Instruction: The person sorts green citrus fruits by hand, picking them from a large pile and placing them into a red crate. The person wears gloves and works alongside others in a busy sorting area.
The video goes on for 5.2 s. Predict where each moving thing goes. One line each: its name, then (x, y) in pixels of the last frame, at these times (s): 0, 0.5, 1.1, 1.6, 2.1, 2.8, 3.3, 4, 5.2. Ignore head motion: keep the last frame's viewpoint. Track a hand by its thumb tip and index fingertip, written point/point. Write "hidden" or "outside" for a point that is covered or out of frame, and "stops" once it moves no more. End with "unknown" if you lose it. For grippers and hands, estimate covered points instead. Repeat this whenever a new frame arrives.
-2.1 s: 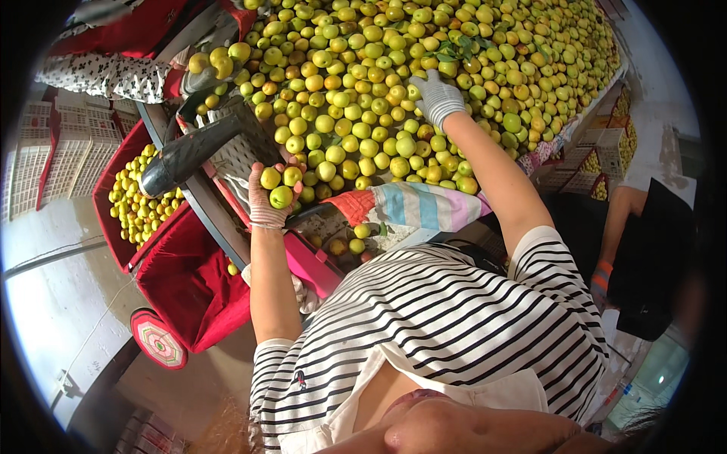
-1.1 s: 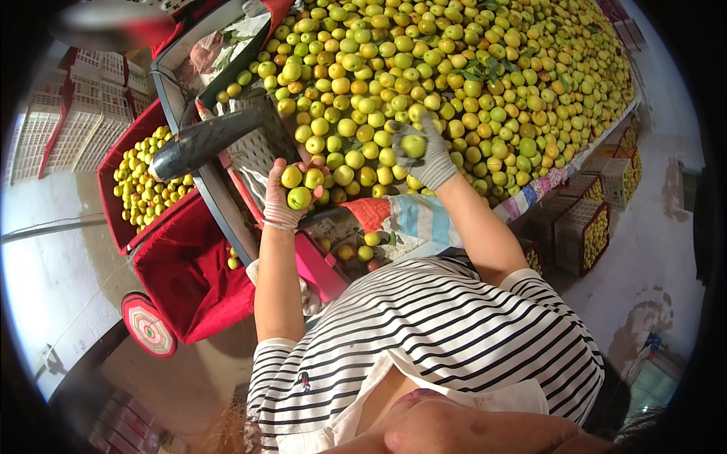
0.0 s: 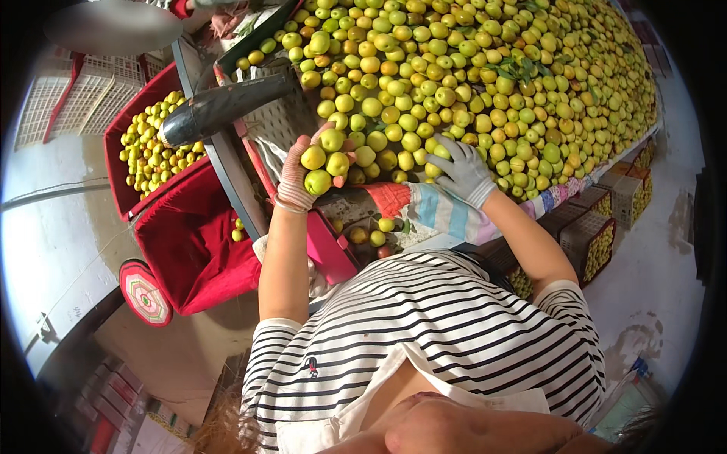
handful of green citrus fruits: (325, 160) (322, 160) (321, 159) (317, 158) (272, 189) hidden hidden hidden hidden
green citrus fruit: hidden (432, 154) (430, 159) (373, 136) (287, 168) hidden hidden hidden hidden
left hand: (301, 135)/(336, 123) (298, 135)/(333, 125) (295, 135)/(329, 124) (287, 137)/(328, 122) (231, 185)/(261, 149) (234, 214)/(247, 207) (338, 154)/(315, 127) (336, 160)/(313, 134) (330, 150)/(320, 135)
right hand: (440, 179)/(429, 156) (409, 119)/(420, 77) (433, 175)/(430, 154) (374, 151)/(370, 118) (356, 117)/(348, 80) (404, 41)/(399, 21) (397, 85)/(396, 72) (433, 102)/(426, 101) (497, 241)/(490, 242)

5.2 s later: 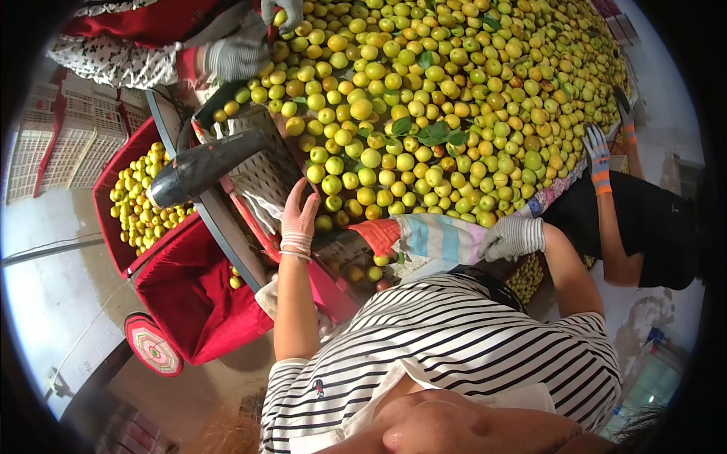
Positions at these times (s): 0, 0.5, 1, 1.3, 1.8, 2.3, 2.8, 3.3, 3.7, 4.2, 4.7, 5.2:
handful of citrus fruits with leaves: hidden hidden hidden hidden (411, 136) (373, 147) (383, 143) (184, 206) (208, 285) hidden hidden hidden
left hand: (315, 194)/(303, 179) (283, 194)/(292, 184) (289, 194)/(299, 186) (287, 198)/(297, 190) (293, 192)/(297, 185) (305, 174)/(303, 165) (299, 174)/(301, 167) (298, 162)/(306, 152) (292, 180)/(304, 166) (308, 175)/(312, 170) (337, 203)/(326, 187) (342, 195)/(330, 180)
right hand: (489, 259)/(483, 260) (364, 81)/(360, 69) (386, 31)/(387, 31) (369, 51)/(369, 39) (407, 146)/(415, 143) (376, 165)/(380, 135) (380, 158)/(389, 148) (149, 210)/(151, 221) (159, 162)/(152, 172) (392, 130)/(380, 131) (326, 62)/(322, 56) (262, 170)/(254, 156)

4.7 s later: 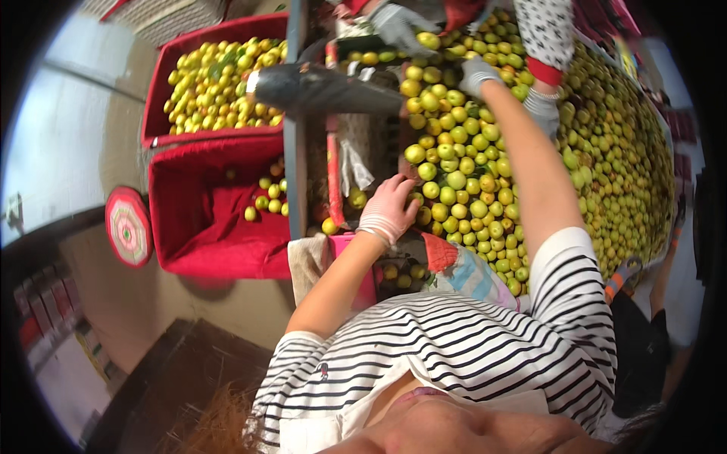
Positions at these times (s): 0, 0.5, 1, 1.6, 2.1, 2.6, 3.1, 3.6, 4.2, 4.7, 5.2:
left hand: (416, 201)/(413, 181) (424, 197)/(421, 178) (329, 213)/(326, 200) (339, 216)/(321, 201) (353, 142)/(351, 116) (385, 174)/(381, 155) (386, 173)/(379, 149) (385, 171)/(380, 149) (390, 148)/(373, 130) (360, 140)/(365, 125) (369, 132)/(377, 126)
right hand: (468, 80)/(466, 72) (395, 132)/(390, 114) (453, 210)/(450, 191) (465, 244)/(467, 239) (466, 243)/(467, 241) (461, 243)/(464, 241) (458, 239)/(462, 236) (459, 240)/(463, 238) (424, 205)/(417, 186) (468, 99)/(461, 90) (455, 135)/(451, 120)

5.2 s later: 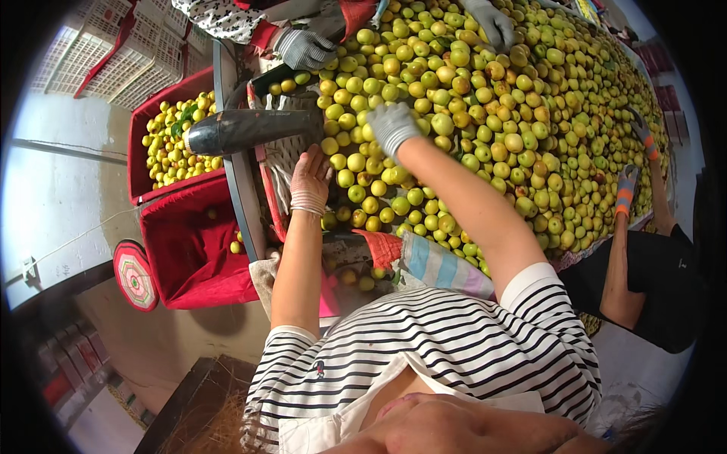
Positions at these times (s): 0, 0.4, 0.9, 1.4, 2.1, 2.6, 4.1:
left hand: (304, 153)/(315, 144) (308, 153)/(319, 145) (311, 154)/(313, 145) (318, 190)/(328, 189) (377, 149)/(376, 125) (399, 146)/(403, 125) (309, 154)/(340, 169)
right hand: (388, 130)/(380, 117) (365, 137)/(358, 125) (367, 116)/(368, 105) (360, 224)/(361, 201) (375, 205)/(375, 179) (384, 221)/(381, 204) (404, 114)/(401, 113)

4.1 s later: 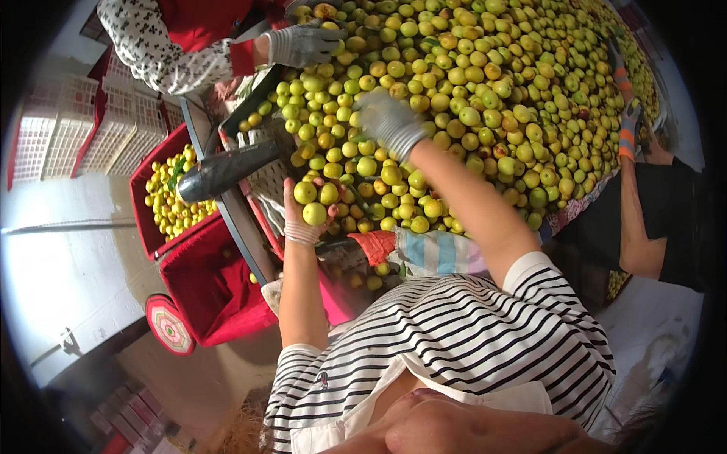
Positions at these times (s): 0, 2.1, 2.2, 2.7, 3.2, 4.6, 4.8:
handful of green citrus fruits: (316, 200) (326, 202) (326, 197) (225, 268) hidden hidden hidden
handful of yellow-green citrus fruits: hidden hidden hidden hidden hidden (388, 178) (326, 228)
left hand: (286, 177)/(318, 182) (299, 174)/(335, 163) (297, 175)/(332, 162) (200, 273)/(209, 241) (229, 248)/(233, 244) (308, 171)/(310, 159) (328, 170)/(320, 156)
right hand: (361, 114)/(359, 113) (332, 168)/(345, 174) (353, 140)/(356, 149) (390, 156)/(386, 146) (427, 181)/(425, 175) (381, 192)/(388, 182) (297, 215)/(303, 227)

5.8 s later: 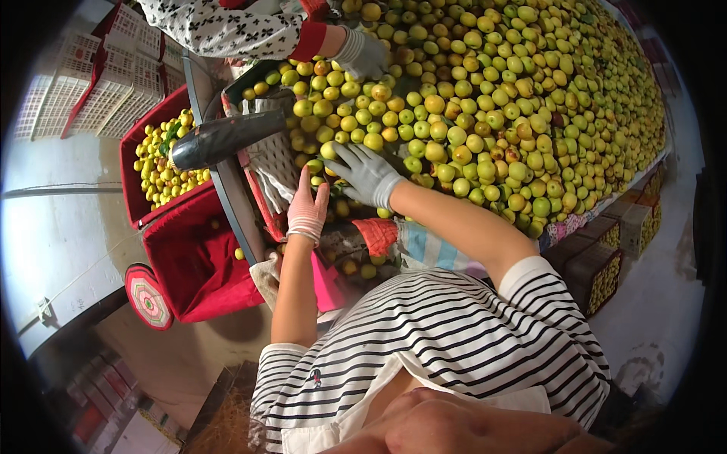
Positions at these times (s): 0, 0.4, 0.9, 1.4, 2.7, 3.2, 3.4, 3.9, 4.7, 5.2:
handful of small yellow citrus fruits: hidden hidden hidden hidden (294, 196) (299, 194) (305, 196) (305, 196) (329, 219) (183, 238)
left hand: (326, 184)/(304, 165) (326, 185)/(308, 166) (352, 181)/(332, 152) (351, 178)/(343, 158) (268, 179)/(288, 182) (275, 177)/(293, 182) (280, 178)/(298, 185) (279, 178)/(297, 185) (323, 194)/(340, 177) (162, 233)/(179, 219)
right hand: (346, 186)/(330, 161) (385, 105)/(380, 95) (386, 145)/(395, 135) (364, 180)/(362, 169) (350, 202)/(334, 171) (348, 160)/(333, 137) (356, 74)/(352, 68) (359, 74)/(348, 62) (341, 209)/(331, 174) (448, 229)/(433, 191)

